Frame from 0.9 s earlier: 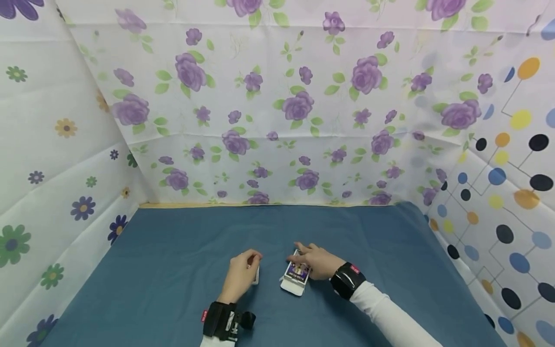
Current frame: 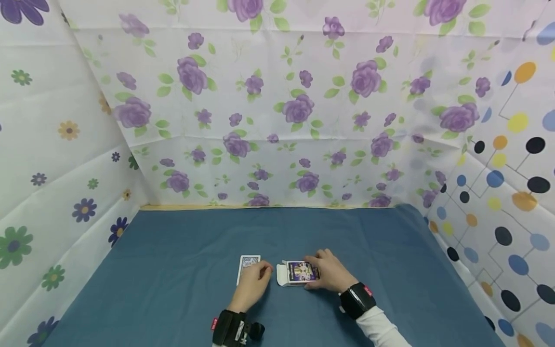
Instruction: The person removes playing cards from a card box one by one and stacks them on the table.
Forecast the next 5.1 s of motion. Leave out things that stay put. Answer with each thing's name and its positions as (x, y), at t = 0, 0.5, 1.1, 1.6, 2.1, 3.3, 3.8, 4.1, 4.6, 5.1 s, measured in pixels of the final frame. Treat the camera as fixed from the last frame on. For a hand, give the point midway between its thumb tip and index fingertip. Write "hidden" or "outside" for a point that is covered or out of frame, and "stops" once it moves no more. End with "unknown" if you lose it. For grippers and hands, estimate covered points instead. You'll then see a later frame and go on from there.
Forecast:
purple card box: (302, 272) (301, 272) (302, 263) (302, 266) (305, 266) (310, 260) stops
blue-backed playing card: hidden hidden hidden hidden (290, 268) (266, 248) (246, 258) (247, 262) (249, 267) (249, 268)
left hand: (270, 266) (278, 270) (284, 263) (283, 267) (281, 264) (244, 244) (232, 242) (237, 245) (240, 249) (241, 251)
right hand: (300, 269) (299, 270) (300, 261) (300, 263) (301, 264) (306, 259) stops

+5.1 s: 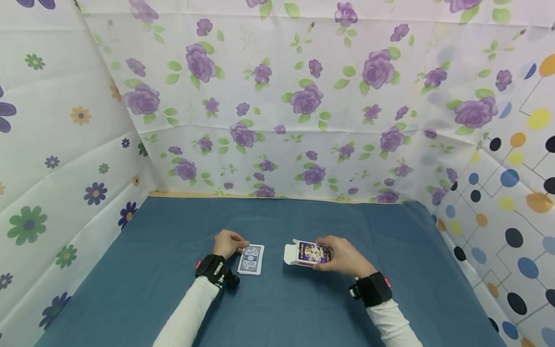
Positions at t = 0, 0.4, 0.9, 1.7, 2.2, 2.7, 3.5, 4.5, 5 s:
blue-backed playing card: (251, 258) (251, 258) (256, 271) (256, 271) (256, 271) (256, 271) (256, 271) hidden hidden
blue-backed playing card: hidden hidden hidden hidden (289, 258) (287, 257) (253, 252) (252, 260) (252, 259)
left hand: (245, 241) (245, 241) (276, 247) (284, 256) (281, 253) (276, 253) (238, 237) (246, 239) (245, 239)

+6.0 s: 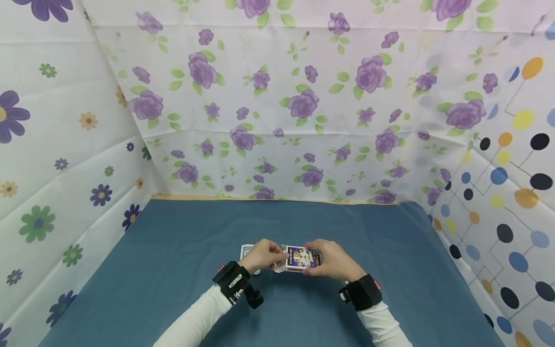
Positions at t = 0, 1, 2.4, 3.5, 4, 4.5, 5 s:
blue-backed playing card: hidden (283, 255) (243, 257) (249, 256) stops
left hand: (283, 256) (272, 254) (239, 239) (245, 241) (246, 241) (279, 256) (283, 261)

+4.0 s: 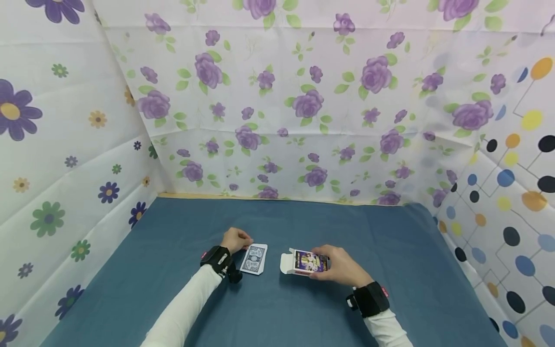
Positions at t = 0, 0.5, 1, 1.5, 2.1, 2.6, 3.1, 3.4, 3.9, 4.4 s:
blue-backed playing card: hidden hidden hidden hidden (276, 261) (273, 259) (252, 250) (252, 253) (260, 255) (261, 252)
left hand: (249, 240) (282, 255) (286, 260) (284, 262) (268, 255) (258, 249) (237, 238) (241, 236) (250, 239) (251, 239)

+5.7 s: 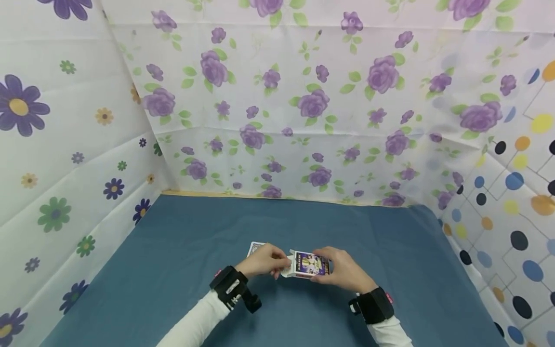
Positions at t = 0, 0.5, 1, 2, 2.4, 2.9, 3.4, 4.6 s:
blue-backed playing card: hidden hidden (298, 265) (283, 254) (267, 253) (253, 253) (257, 252) (259, 248)
left hand: (286, 262) (292, 266) (292, 264) (265, 251) (250, 243) (246, 236) (253, 236) (286, 253)

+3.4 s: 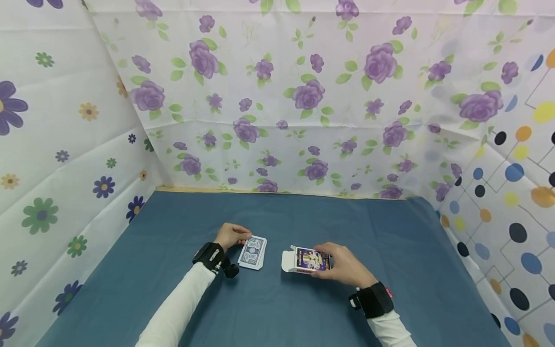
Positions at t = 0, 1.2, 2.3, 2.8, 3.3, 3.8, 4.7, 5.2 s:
blue-backed playing card: hidden hidden hidden (290, 261) (286, 261) (276, 254) (248, 250) (252, 251)
left hand: (249, 233) (282, 249) (290, 262) (288, 262) (279, 260) (261, 250) (241, 233) (246, 233)

